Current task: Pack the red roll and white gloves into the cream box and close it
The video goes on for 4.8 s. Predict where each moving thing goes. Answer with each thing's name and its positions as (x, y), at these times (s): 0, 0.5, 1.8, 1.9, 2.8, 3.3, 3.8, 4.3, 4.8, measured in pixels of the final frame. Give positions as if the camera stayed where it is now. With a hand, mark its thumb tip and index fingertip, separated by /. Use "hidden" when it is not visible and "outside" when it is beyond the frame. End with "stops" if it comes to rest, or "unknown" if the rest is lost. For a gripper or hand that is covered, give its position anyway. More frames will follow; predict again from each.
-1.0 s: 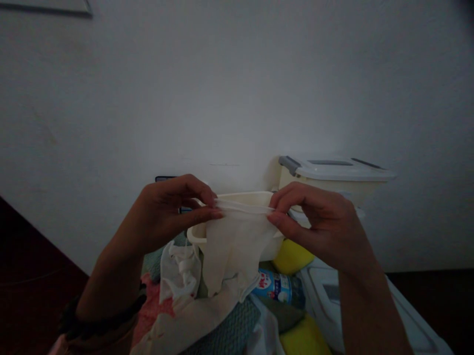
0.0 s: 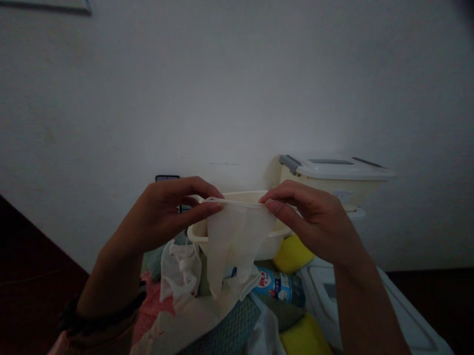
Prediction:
white latex glove: (236, 241) (229, 241) (221, 253) (221, 253) (243, 237) (238, 236) (238, 226) (233, 225) (235, 232)
left hand: (220, 206)/(222, 204) (219, 202)/(220, 203) (233, 225)/(236, 222) (233, 226)/(235, 224) (237, 220)/(240, 215) (235, 207)/(232, 213) (235, 245)/(242, 227) (214, 233)/(214, 222) (214, 227)/(213, 219)
right hand: (268, 206)/(263, 207) (258, 223)/(256, 215) (243, 233)/(240, 227) (243, 232)/(238, 229) (270, 198)/(265, 200) (264, 192)/(261, 197) (284, 180)/(284, 187) (284, 187)/(279, 189) (274, 196)/(273, 197)

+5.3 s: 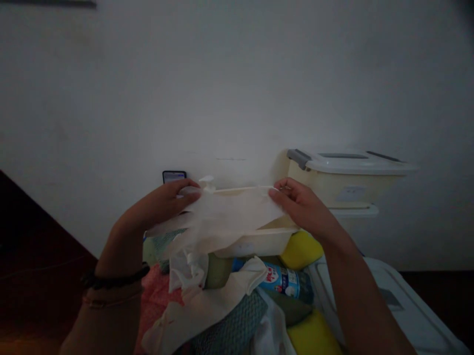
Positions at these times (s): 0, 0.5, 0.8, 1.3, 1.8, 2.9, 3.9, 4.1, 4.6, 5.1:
white latex glove: (219, 217) (228, 223) (233, 229) (225, 224) (223, 228) (224, 228) (222, 231) (222, 231) (223, 231) (225, 227)
left hand: (203, 195)/(200, 195) (221, 210)/(219, 200) (248, 211)/(244, 195) (226, 195)/(224, 195) (229, 202)/(225, 192) (229, 205)/(232, 199) (230, 212)/(229, 203) (227, 207)/(227, 203) (226, 201)/(227, 204) (233, 200)/(229, 195)
right hand: (267, 191)/(274, 195) (264, 189)/(269, 195) (253, 198)/(255, 203) (262, 213)/(262, 201) (254, 214)/(261, 215) (254, 212)/(260, 214) (254, 213)/(252, 215) (255, 212)/(253, 214) (254, 216)/(254, 217) (257, 214)/(266, 214)

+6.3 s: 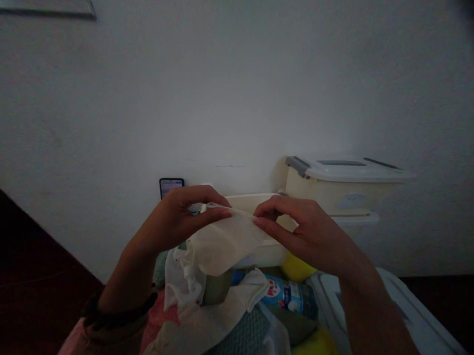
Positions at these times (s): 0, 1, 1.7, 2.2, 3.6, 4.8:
white latex glove: (224, 243) (223, 248) (227, 241) (224, 246) (222, 250) (232, 253)
left hand: (229, 214)/(228, 216) (232, 219)/(228, 220) (229, 211)/(229, 214) (232, 214)/(235, 214) (242, 213)/(232, 209) (238, 221)/(243, 220)
right hand: (256, 224)/(256, 225) (249, 230)/(247, 230) (267, 221)/(270, 220) (254, 233)/(251, 220) (264, 232)/(248, 227) (255, 223)/(262, 222)

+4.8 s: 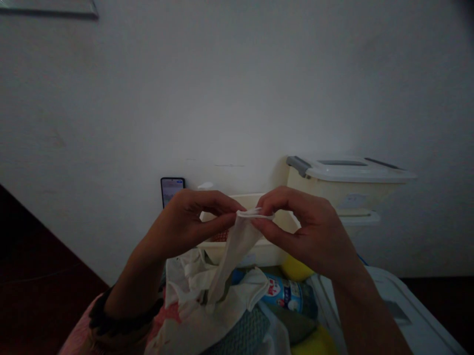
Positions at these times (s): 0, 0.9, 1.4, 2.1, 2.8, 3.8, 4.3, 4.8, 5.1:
white latex glove: (233, 250) (231, 248) (237, 245) (264, 228) (264, 222) (232, 229) (237, 219) (235, 217) (239, 215)
left hand: (239, 219)/(243, 217) (241, 212)/(240, 211) (255, 230)/(249, 208) (264, 250)/(265, 247) (250, 251)/(253, 234) (206, 230)/(203, 217) (239, 230)/(232, 227) (230, 230)/(228, 222) (227, 228)/(227, 224)
right hand: (255, 221)/(262, 219) (255, 218)/(260, 212) (267, 208)/(275, 193) (293, 177)/(299, 172) (314, 168)/(325, 163) (269, 212)/(265, 210) (275, 201)/(274, 202) (283, 191)/(288, 190) (292, 181)/(293, 185)

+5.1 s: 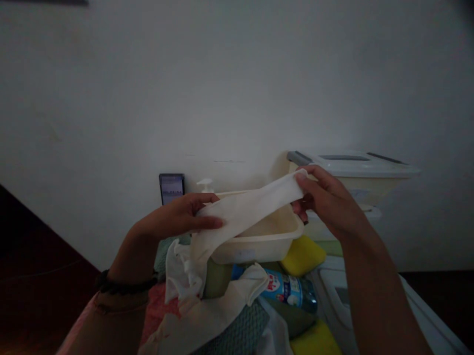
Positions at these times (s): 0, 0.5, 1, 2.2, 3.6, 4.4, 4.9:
white latex glove: (238, 211) (222, 230) (232, 230) (236, 208) (229, 205) (235, 188) (235, 195)
left hand: (226, 224)/(227, 220) (210, 237)/(206, 233) (210, 226)/(212, 210) (223, 221)/(226, 228) (211, 213)/(200, 216) (209, 201)/(195, 201) (210, 204)/(211, 204)
right hand: (292, 176)/(294, 180) (274, 208)/(277, 205) (262, 211)/(264, 202) (282, 187)/(285, 186) (284, 184)/(286, 193) (292, 177)/(300, 189) (288, 178)/(296, 182)

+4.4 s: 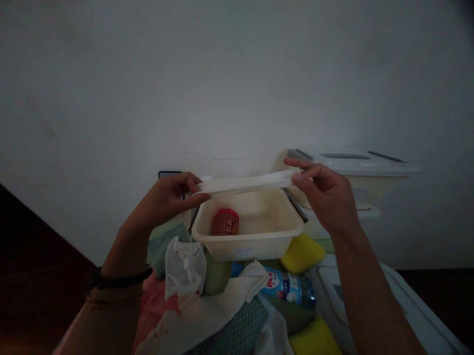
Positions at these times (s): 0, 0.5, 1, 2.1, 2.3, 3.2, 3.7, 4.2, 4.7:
white latex glove: (236, 185) (235, 193) (231, 236) (236, 216) (234, 217) (237, 225) (237, 231) (237, 229) (253, 221)
left hand: (209, 198)/(195, 198) (210, 201)/(211, 202) (225, 251)/(236, 228) (234, 224)/(241, 211) (232, 225)/(236, 218) (245, 232)/(245, 217) (242, 237)/(239, 241) (241, 239)/(245, 234) (243, 248)/(243, 218)
right hand: (293, 174)/(300, 187) (289, 176)/(296, 179) (263, 204)/(271, 201) (271, 208)/(276, 206) (269, 212)/(274, 210) (273, 208)/(278, 205) (273, 195)/(281, 182) (290, 172)/(304, 165) (308, 165)/(325, 161)

